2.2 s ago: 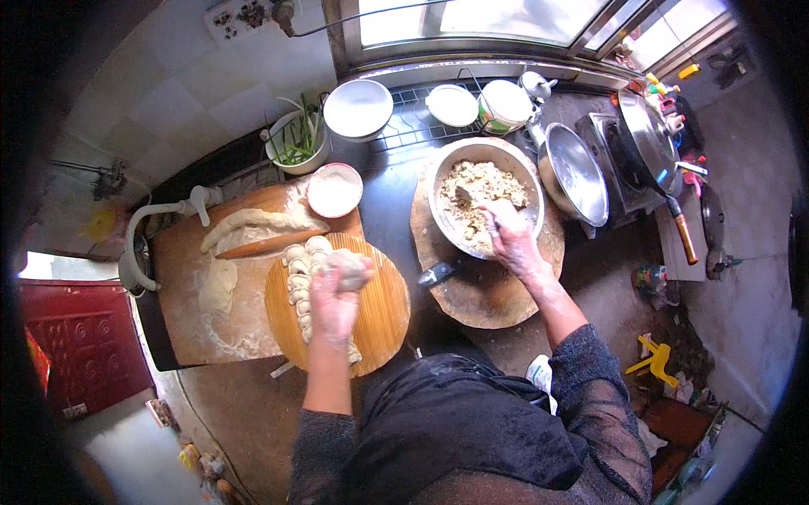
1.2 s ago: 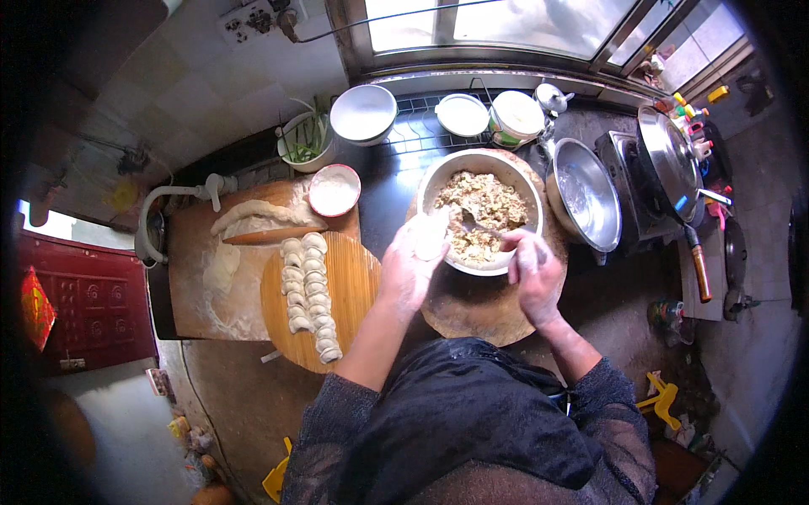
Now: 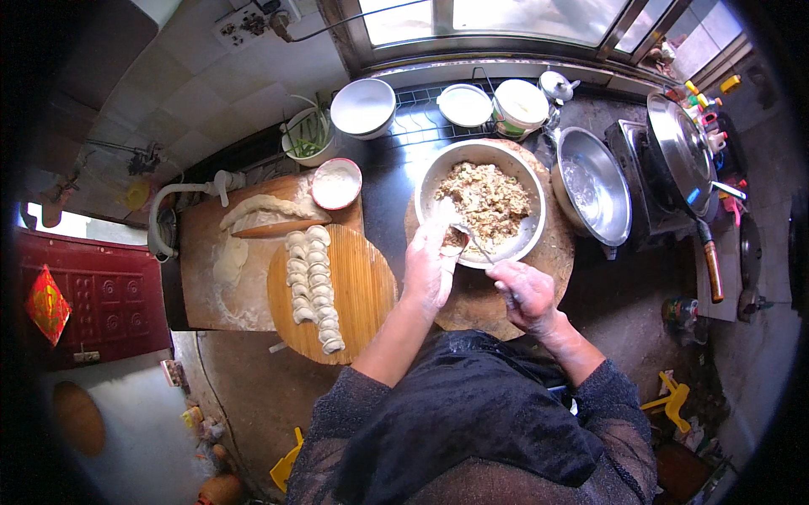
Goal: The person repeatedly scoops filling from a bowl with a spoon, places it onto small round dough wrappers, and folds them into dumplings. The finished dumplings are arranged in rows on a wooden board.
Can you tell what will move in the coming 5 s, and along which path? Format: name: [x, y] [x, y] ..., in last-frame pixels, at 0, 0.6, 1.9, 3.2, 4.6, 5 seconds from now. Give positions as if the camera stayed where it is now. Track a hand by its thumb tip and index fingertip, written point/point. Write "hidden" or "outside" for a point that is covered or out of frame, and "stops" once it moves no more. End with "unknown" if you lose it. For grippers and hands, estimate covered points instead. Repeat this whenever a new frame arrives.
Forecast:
dumpling wrapper / dumpling: [449, 234] [445, 243] [469, 271] [467, 275] [461, 286] [463, 284]
left hand: [440, 222]/[449, 208] [449, 232]/[445, 222] [466, 266]/[474, 253] [471, 294]/[458, 266] [468, 301]/[440, 262] [471, 298]/[439, 251]
right hand: [499, 280]/[493, 271] [510, 281]/[498, 260] [481, 267]/[483, 257] [482, 268]/[485, 261] [480, 282]/[479, 270] [479, 280]/[478, 269]

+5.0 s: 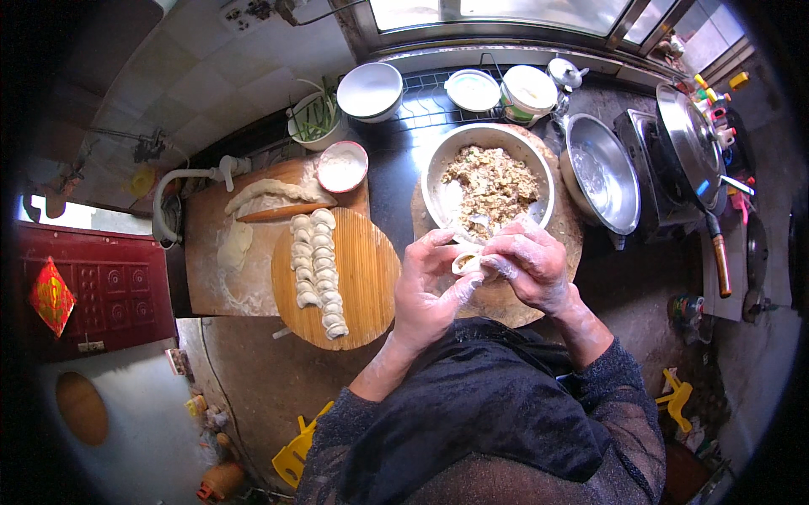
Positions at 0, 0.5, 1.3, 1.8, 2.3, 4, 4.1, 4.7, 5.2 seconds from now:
metal spoon: [488, 226] [488, 226] [488, 226] [488, 226] [488, 226] [489, 232] [491, 232] [500, 207] [503, 219]
dumpling wrapper / dumpling: [470, 265] [475, 263] [465, 282] [402, 292] [369, 287] [311, 311] stops
dumpling wrapper / dumpling: hidden hidden hidden hidden hidden [250, 251] [250, 251] [243, 255] [413, 247]
left hand: [478, 280]/[446, 230] [478, 277]/[450, 223] [462, 285]/[452, 242] [395, 280]/[402, 270] [349, 278]/[355, 268] [244, 256]/[237, 245] [245, 258]/[238, 247] [233, 254]/[241, 239] [404, 236]/[415, 227]
right hand: [486, 261]/[486, 249] [481, 267]/[479, 251] [478, 254]/[475, 253] [415, 278]/[422, 285] [381, 286]/[390, 290] [540, 235]/[539, 229] [537, 233]/[535, 227] [543, 229]/[541, 220] [526, 232]/[521, 218]

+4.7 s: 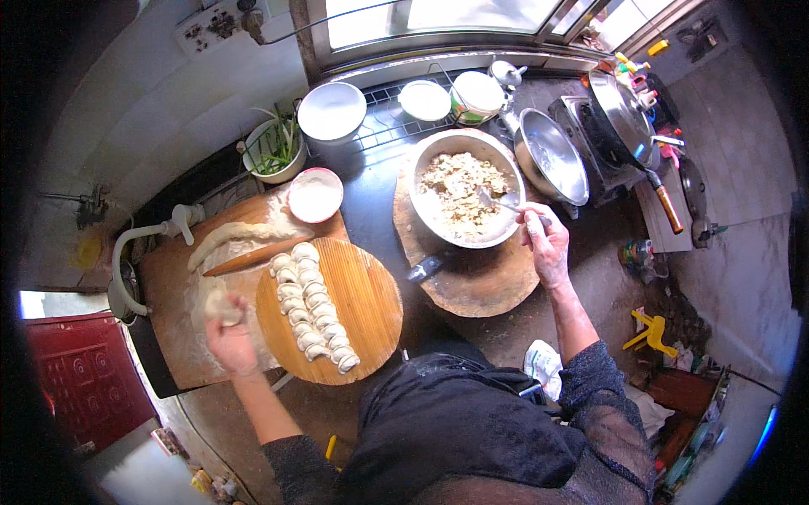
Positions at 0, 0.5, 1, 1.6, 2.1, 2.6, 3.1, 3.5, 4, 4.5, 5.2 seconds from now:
metal spoon: [509, 206] [506, 216] [484, 234] [508, 208] [513, 217] [514, 226] [516, 233] [525, 236] [508, 225] [514, 215] [514, 215]
dumpling wrapper / dumpling: [226, 312] [409, 260] [431, 262] [432, 225] [445, 215] [435, 214] [443, 225] [444, 235] [451, 243] [467, 245] [465, 251]
left hand: [215, 314]/[217, 295] [401, 252]/[406, 240] [425, 259]/[428, 244] [417, 217]/[424, 204] [443, 208]/[439, 190] [449, 212]/[428, 200] [458, 218]/[440, 206] [435, 231]/[433, 214] [439, 232]/[439, 217] [459, 235]/[455, 220] [485, 250]/[460, 229]
right hand: [525, 217]/[520, 209] [509, 222]/[502, 211] [481, 245]/[473, 237] [517, 214]/[498, 215] [510, 247]/[501, 235] [508, 259]/[503, 245] [512, 259]/[503, 248] [524, 259]/[512, 252] [503, 241]/[498, 227] [501, 249]/[493, 244] [491, 248]/[481, 249]

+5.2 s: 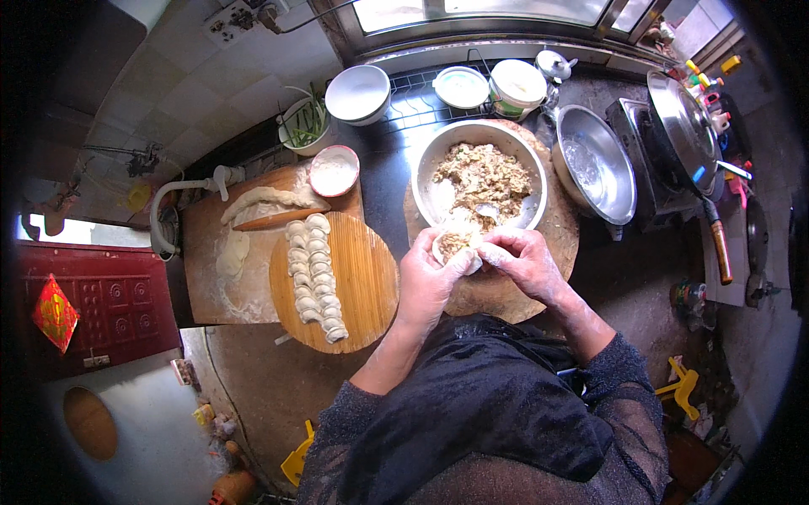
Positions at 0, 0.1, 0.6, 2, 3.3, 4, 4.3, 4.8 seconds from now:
dumpling wrapper / dumpling: [455, 249] [455, 249] [455, 259] [451, 252] [455, 258] [453, 263] [459, 266] [460, 266]
left hand: [473, 252]/[457, 225] [466, 248]/[453, 225] [439, 242]/[453, 231] [457, 271]/[440, 240] [460, 277]/[439, 248] [470, 281]/[437, 235] [470, 282]/[450, 246] [472, 283]/[445, 243]
right hand: [482, 251]/[475, 251] [485, 252]/[481, 243] [482, 257]/[470, 243] [469, 257]/[468, 242] [473, 263]/[472, 241] [479, 257]/[479, 247] [479, 263]/[478, 249] [476, 268]/[476, 253]

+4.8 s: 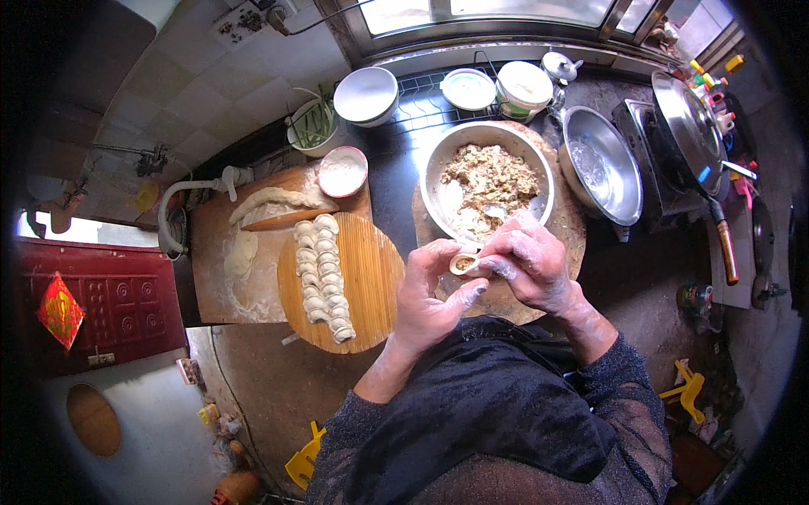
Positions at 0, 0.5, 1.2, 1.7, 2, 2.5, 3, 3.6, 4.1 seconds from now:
metal spoon: [499, 213] [499, 213] [499, 213] [499, 213] [499, 213] [499, 213] [499, 213] [499, 213] [482, 234]
dumpling wrapper / dumpling: [468, 265] [469, 264] [476, 267] [448, 273] [390, 280] [342, 276] [322, 298] [325, 336] [322, 329]
left hand: [480, 283]/[453, 243] [480, 278]/[451, 228] [474, 274]/[447, 226] [443, 266]/[444, 242] [387, 266]/[392, 255] [344, 273]/[342, 259] [344, 302]/[336, 281] [334, 333]/[328, 320] [250, 267]/[245, 262]
right hand: [484, 268]/[484, 253] [476, 266]/[478, 254] [485, 247]/[481, 243] [466, 271]/[465, 280] [419, 279]/[422, 290] [374, 281]/[387, 295] [350, 308]/[360, 302] [462, 292]/[474, 298] [549, 234]/[555, 227]

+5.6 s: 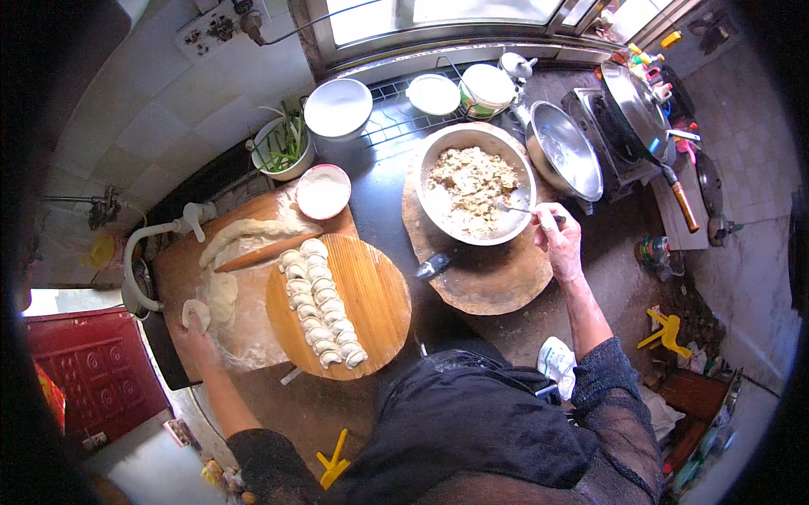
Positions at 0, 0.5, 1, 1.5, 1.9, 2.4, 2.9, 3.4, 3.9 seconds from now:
metal spoon: [521, 211] [529, 202] [496, 237] [515, 208] [510, 200] [521, 209] [507, 229] [501, 228] [502, 207]
dumpling wrapper / dumpling: [196, 314] [429, 269] [444, 257] [447, 227] [462, 212] [464, 207] [461, 220] [460, 230] [483, 237]
left hand: [198, 310]/[195, 307] [413, 259]/[424, 246] [436, 254]/[441, 238] [433, 222]/[438, 209] [452, 201]/[451, 187] [477, 210]/[461, 189] [461, 213]/[455, 195] [460, 217]/[457, 207] [470, 225]/[477, 207]
right hand: [537, 214]/[531, 213] [541, 206]/[533, 200] [504, 250]/[499, 242] [540, 212]/[522, 211] [533, 226]/[524, 213] [534, 221]/[527, 209] [528, 247]/[524, 235] [523, 253]/[508, 231] [505, 250]/[502, 240]

